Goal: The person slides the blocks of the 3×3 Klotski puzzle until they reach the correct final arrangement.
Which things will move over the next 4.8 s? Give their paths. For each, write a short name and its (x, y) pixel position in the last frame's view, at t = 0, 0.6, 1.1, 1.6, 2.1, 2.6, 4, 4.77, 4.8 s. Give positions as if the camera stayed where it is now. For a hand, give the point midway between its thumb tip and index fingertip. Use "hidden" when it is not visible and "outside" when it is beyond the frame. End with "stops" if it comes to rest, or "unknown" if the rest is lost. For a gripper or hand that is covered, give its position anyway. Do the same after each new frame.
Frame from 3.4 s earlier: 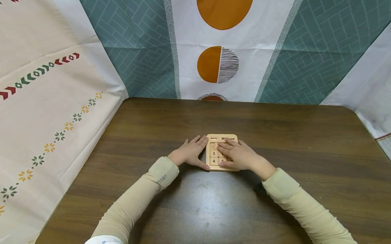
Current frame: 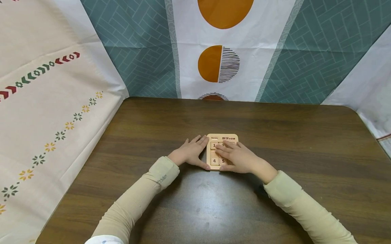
wooden number 5 tile: (223, 161) (223, 161) (223, 161) (223, 161) (223, 161) (223, 161) (216, 160) stops
right hand: (216, 160) (217, 172) (217, 173) (217, 167) (216, 164) (229, 165) (219, 173) (233, 171) (233, 172)

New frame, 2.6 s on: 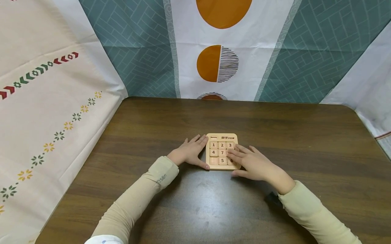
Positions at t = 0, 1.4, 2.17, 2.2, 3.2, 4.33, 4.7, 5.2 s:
wooden number 5 tile: (222, 161) (215, 160) stops
wooden number 6 tile: (232, 161) hidden (231, 160) (231, 160) (225, 161) stops
right hand: (228, 164) (218, 173) (232, 171) (232, 171) (226, 172) (229, 164) (229, 167) (229, 171)

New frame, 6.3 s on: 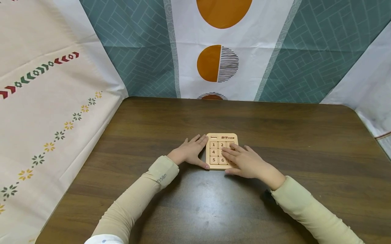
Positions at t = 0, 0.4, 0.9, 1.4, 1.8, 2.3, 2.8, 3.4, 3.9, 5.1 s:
wooden number 4 tile: (214, 152) (214, 152) (214, 152) (214, 152) (214, 152) (217, 152) (223, 152) stops
wooden number 5 tile: (214, 160) (214, 160) (214, 160) (214, 160) (214, 160) (214, 160) (214, 160) (214, 159) (214, 156) (214, 152)
wooden number 7 tile: (222, 152) (223, 152) (229, 153) (231, 152) hidden hidden hidden (231, 152) stops
right hand: (222, 162) (222, 162) (228, 162) (229, 162) (217, 162) (217, 163) (223, 163) (215, 171) (215, 168) (223, 171)

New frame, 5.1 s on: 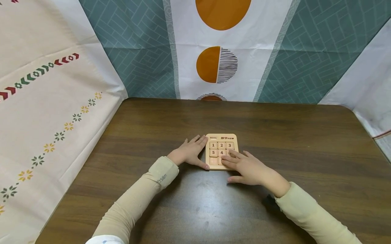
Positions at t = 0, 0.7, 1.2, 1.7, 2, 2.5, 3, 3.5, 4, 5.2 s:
wooden number 4 tile: (222, 152) (222, 152) (222, 152) (222, 155) (222, 159) stops
wooden number 5 tile: (213, 152) (213, 152) (213, 152) (213, 152) (213, 152) (213, 152) (214, 153) (218, 152) (222, 152) hidden
wooden number 6 tile: (222, 161) (220, 161) (214, 160) (213, 160) (213, 160) (213, 160) (213, 160) (213, 160) (213, 160) hidden
right hand: (222, 171) (221, 172) (215, 172) (220, 168) (220, 171) (221, 173) (214, 163) unknown

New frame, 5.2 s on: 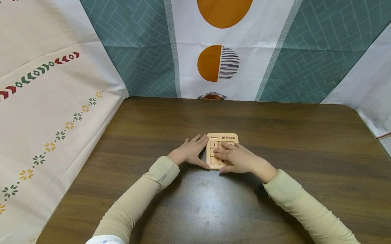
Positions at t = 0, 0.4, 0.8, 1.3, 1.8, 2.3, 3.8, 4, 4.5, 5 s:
wooden number 4 tile: (223, 161) (223, 160) (220, 160) (214, 160) (214, 160) (214, 160) (214, 160) (215, 160) (215, 153) (214, 152)
wooden number 5 tile: hidden (223, 152) (223, 152) (223, 152) (223, 156) (223, 160) stops
wooden number 6 tile: hidden (214, 152) (214, 152) (214, 152) (214, 152) (214, 152) (223, 152) stops

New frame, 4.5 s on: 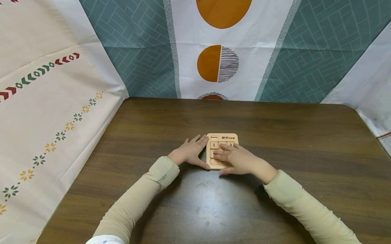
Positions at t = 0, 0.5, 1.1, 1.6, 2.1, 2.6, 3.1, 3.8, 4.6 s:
wooden number 5 tile: (223, 160) (223, 160) (223, 160) (220, 161) (214, 160) stops
wooden number 7 tile: (231, 152) (231, 152) (231, 152) (231, 152) (231, 152) (231, 152) (231, 152) (232, 158) (232, 161)
wooden number 8 tile: hidden hidden (231, 160) (232, 161) (232, 161) (232, 161) (224, 161) stops
right hand: (214, 165) (218, 165) (230, 172) (222, 173) (217, 173) (231, 171) (223, 172) (231, 170) (223, 162)

